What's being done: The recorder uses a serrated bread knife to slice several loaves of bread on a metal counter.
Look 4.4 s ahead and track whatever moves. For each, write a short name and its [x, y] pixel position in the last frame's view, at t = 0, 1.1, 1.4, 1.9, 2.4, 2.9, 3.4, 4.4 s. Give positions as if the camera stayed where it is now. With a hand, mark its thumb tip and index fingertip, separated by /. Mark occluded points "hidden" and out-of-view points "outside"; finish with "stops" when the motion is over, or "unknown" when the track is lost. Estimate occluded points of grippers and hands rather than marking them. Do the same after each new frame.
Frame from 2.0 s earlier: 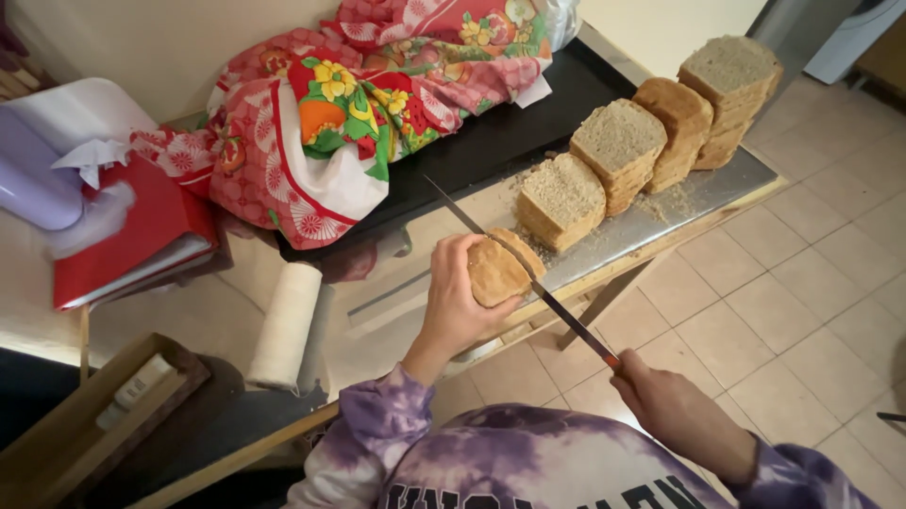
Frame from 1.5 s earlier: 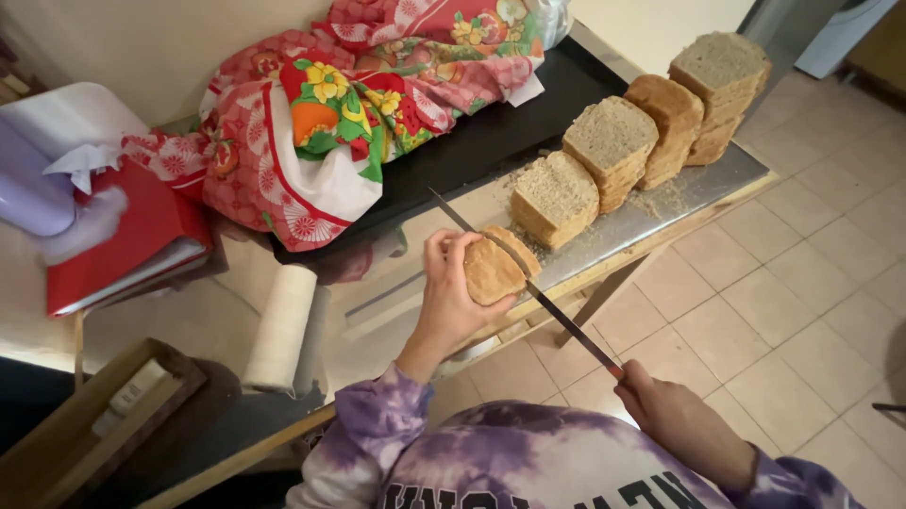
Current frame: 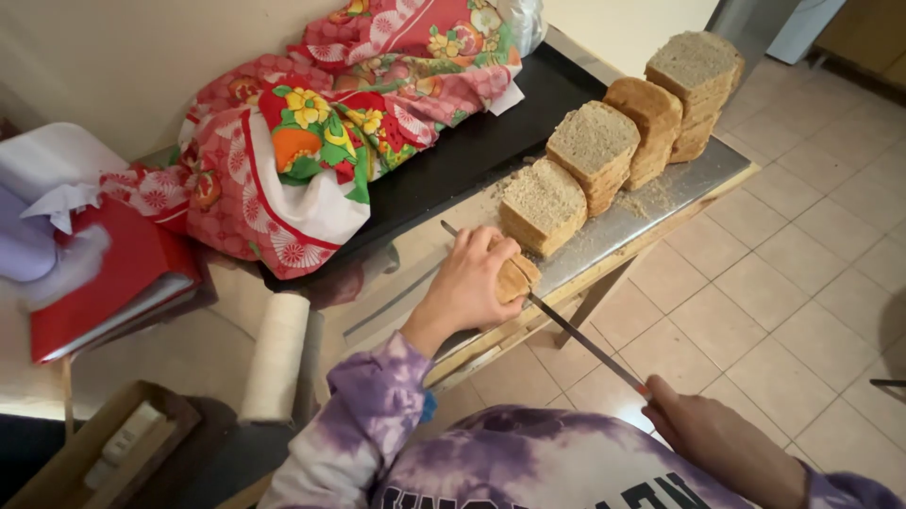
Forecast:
serrated bread knife: [559, 321] [576, 336] [580, 331] [621, 344] [633, 351] [648, 341] [623, 307] [456, 218]
end piece of bread loaf: [508, 279] [501, 275] [496, 268] [471, 282] [471, 282] [471, 282] [471, 282] [485, 275]
bread slice: [525, 267] [518, 264] [516, 258] [505, 248] [546, 188] stops
left hand: [519, 299]/[514, 250] [510, 296]/[504, 239] [509, 291]/[501, 235] [488, 247]/[495, 227] [530, 180]/[542, 165] [542, 185]/[550, 146] [541, 172]/[513, 128] [511, 299]/[465, 265]
right hand: [645, 413]/[644, 395] [666, 417]/[665, 398] [660, 409]/[664, 394] [724, 430]/[722, 415] [745, 449]/[740, 431] [752, 442]/[750, 426] [714, 415]/[723, 409] [542, 323]/[553, 312]

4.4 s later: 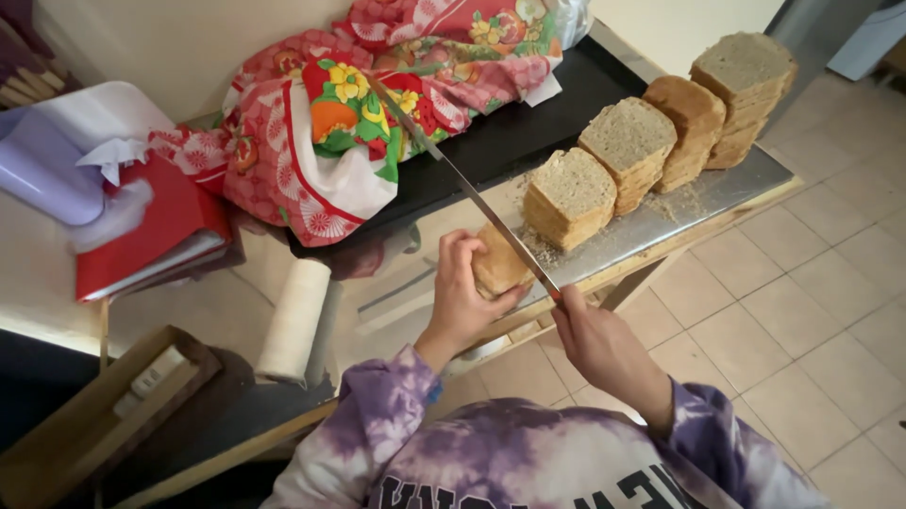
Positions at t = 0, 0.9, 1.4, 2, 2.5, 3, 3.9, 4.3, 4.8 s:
serrated bread knife: [478, 202] [486, 220] [506, 253] [534, 282] [543, 291] [547, 290] [585, 317] [615, 333] [634, 340]
end piece of bread loaf: [501, 263] [507, 263] [506, 267] [503, 265] [505, 265] [529, 265] [511, 247] [488, 259] [488, 259]
bread slice: hidden hidden [524, 243] [524, 243] [524, 243] [541, 250] [526, 235] [517, 235] [572, 179]
left hand: [524, 288]/[482, 249] [523, 290]/[489, 251] [522, 292]/[488, 250] [519, 292]/[486, 245] [522, 293]/[489, 244] [543, 279]/[535, 231] [526, 260]/[514, 215] [493, 231]/[506, 221] [565, 163]/[576, 151]
right hand: [553, 315]/[565, 305] [578, 346]/[584, 335] [585, 355]/[592, 340] [611, 378]/[617, 365] [618, 386]/[623, 371] [625, 384]/[626, 366] [677, 411]/[677, 396] [724, 432]/[724, 417] [742, 450]/[748, 444]

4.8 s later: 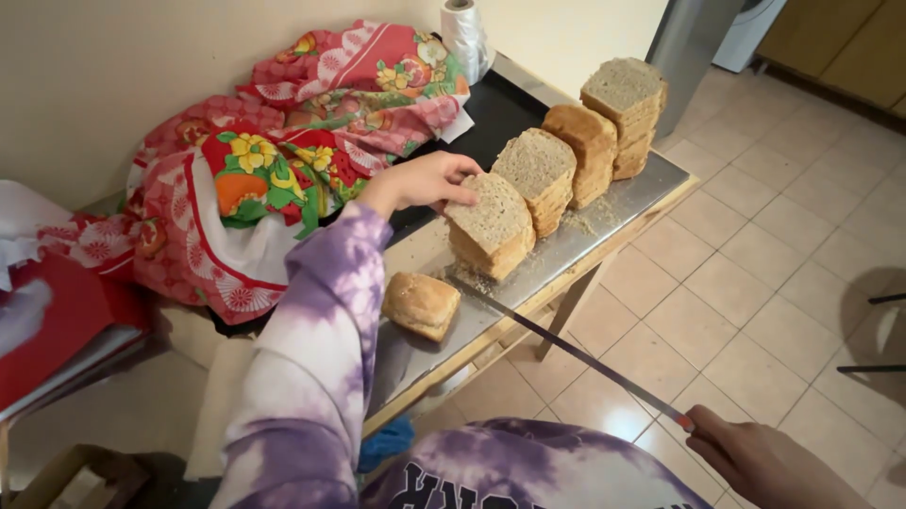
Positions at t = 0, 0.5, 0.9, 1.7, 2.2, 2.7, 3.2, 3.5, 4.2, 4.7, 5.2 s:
serrated bread knife: [578, 353] [580, 329] [465, 287] [436, 294] [468, 317] [475, 327] [486, 332] [467, 324] [492, 332] [492, 330] [498, 308]
bread slice: hidden hidden hidden hidden [435, 288] [435, 288] [435, 288] [417, 278] [395, 264] [452, 181] [486, 202]
left hand: [476, 200]/[486, 187] [464, 203]/[438, 165] [455, 337]/[407, 291] [441, 329]/[403, 299] [443, 332]/[404, 301] [444, 335]/[404, 301] [443, 334]/[403, 297] [432, 330]/[393, 298] [395, 280]/[382, 243] [439, 193]/[447, 160] [469, 184]/[468, 144]
right hand: [690, 442]/[695, 434] [677, 427]/[688, 424] [573, 384]/[579, 375] [533, 377]/[534, 356] [556, 393]/[562, 380] [569, 402]/[571, 386] [579, 408]/[581, 391] [557, 390]/[561, 372] [572, 394]/[576, 378] [589, 391]/[588, 374] [603, 394]/[602, 379]

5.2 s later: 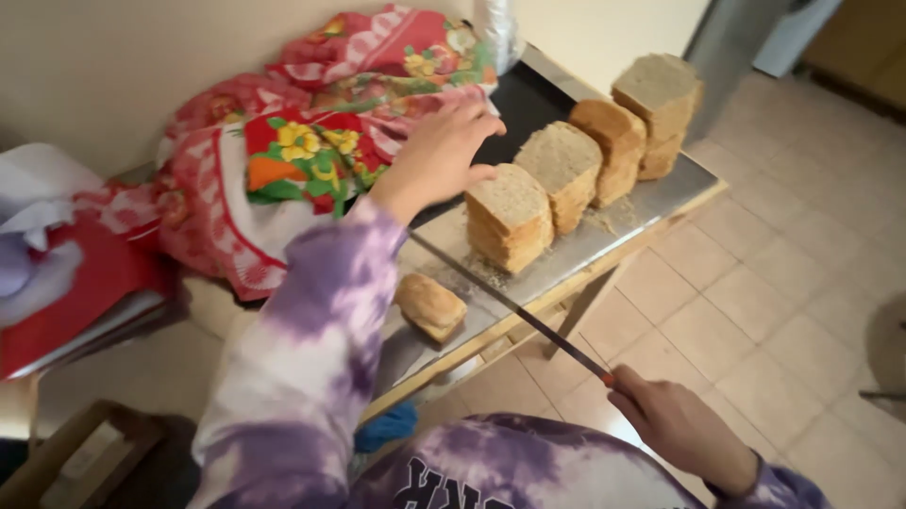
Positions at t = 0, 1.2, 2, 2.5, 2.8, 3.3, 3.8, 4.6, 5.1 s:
serrated bread knife: [510, 305] [446, 308] [465, 326] [469, 332] [458, 330] [474, 339] [419, 296] [426, 302] [445, 317]
end piece of bread loaf: [430, 307] [436, 315] [435, 316] [434, 318] [427, 318] [416, 319] [417, 319] stops
left hand: [491, 177]/[493, 136] [453, 341]/[422, 310] [453, 343]/[422, 308] [452, 343]/[421, 309] [446, 338]/[415, 305] [441, 333]/[405, 303] [442, 337]/[399, 304] [443, 338]/[408, 303] [445, 341]/[412, 302]
right hand: [610, 401]/[609, 385] [532, 388]/[532, 373] [552, 397]/[553, 381] [555, 401]/[555, 387] [537, 392]/[540, 378] [552, 400]/[554, 386] [518, 380]/[527, 367] [515, 377]/[519, 363] [530, 393]/[530, 371]

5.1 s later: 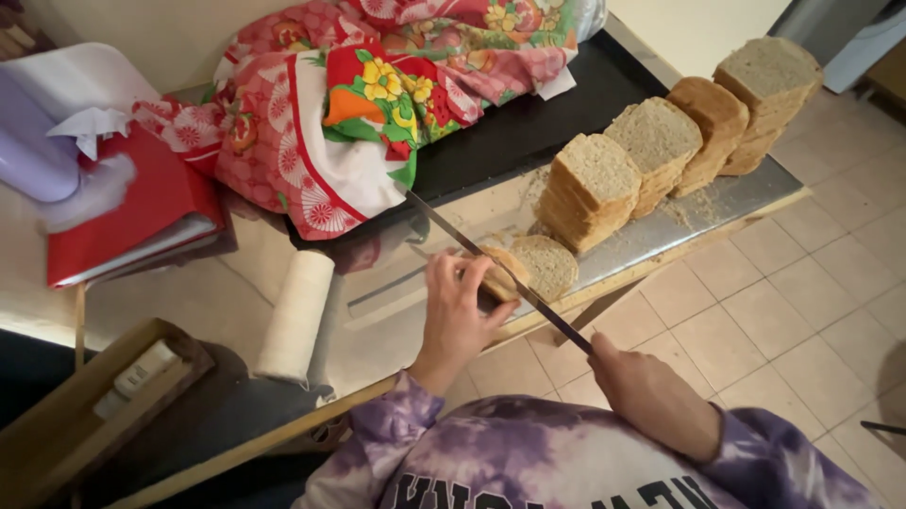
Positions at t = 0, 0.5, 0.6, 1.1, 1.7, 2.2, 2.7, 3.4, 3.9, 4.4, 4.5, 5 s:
serrated bread knife: [510, 279] [510, 277] [514, 282] [526, 299] [548, 318] [551, 325] [545, 310] [755, 288] [863, 192] [825, 67] [836, 57] [840, 55]
end piece of bread loaf: [495, 279] [497, 276] [497, 277] [495, 276] [495, 278] [494, 278] [487, 266] [496, 230] [570, 251] [551, 228] [555, 179] [641, 140]
bread slice: [545, 266] [545, 266] [545, 266] [545, 266] [545, 266] [545, 266] [545, 266] [545, 266] [624, 238] [615, 203] [646, 146] [757, 100]
left hand: [513, 303]/[490, 258] [513, 302]/[491, 258] [514, 303]/[491, 259] [511, 301]/[489, 259] [508, 301]/[488, 258] [506, 294]/[487, 252] [504, 284]/[477, 230] [516, 247]/[501, 197] [575, 283]/[555, 217] [562, 258]/[541, 200] [577, 215]/[553, 149] [635, 187]/[644, 107]
right hand: [591, 367]/[593, 346] [587, 365]/[585, 339] [591, 370]/[603, 362] [612, 389]/[617, 375] [638, 408]/[644, 397] [647, 414]/[650, 402] [634, 397]/[641, 386] [810, 437]/[812, 435] [869, 344]/[868, 354] [859, 218]/[865, 224] [853, 208]/[856, 211] [865, 212]/[865, 203]

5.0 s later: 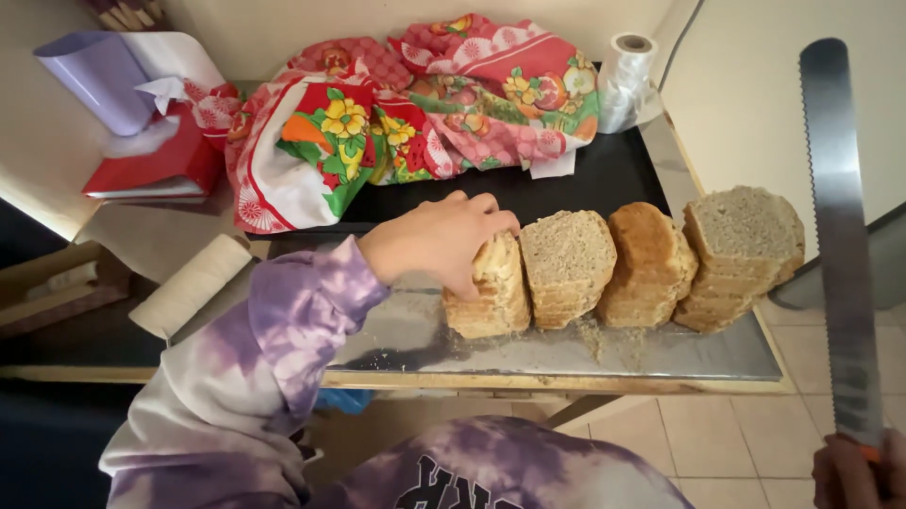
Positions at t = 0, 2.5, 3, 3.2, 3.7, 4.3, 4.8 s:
serrated bread knife: [844, 262] hidden hidden hidden [487, 327] [557, 438] [515, 342]
end piece of bread loaf: [488, 262] [443, 233] stops
white roll of twine: [191, 287] [191, 280] [85, 194] [100, 204] [72, 193] stops
whole bread loaf: hidden [207, 138] [207, 138] [207, 138] [181, 136] [215, 142] [79, 237]
left hand: [468, 302]/[514, 232] [228, 292]/[216, 242] [113, 193]/[117, 173] [123, 195]/[123, 190] [297, 150]/[252, 90] [300, 137]/[261, 78] [215, 227]/[263, 159]

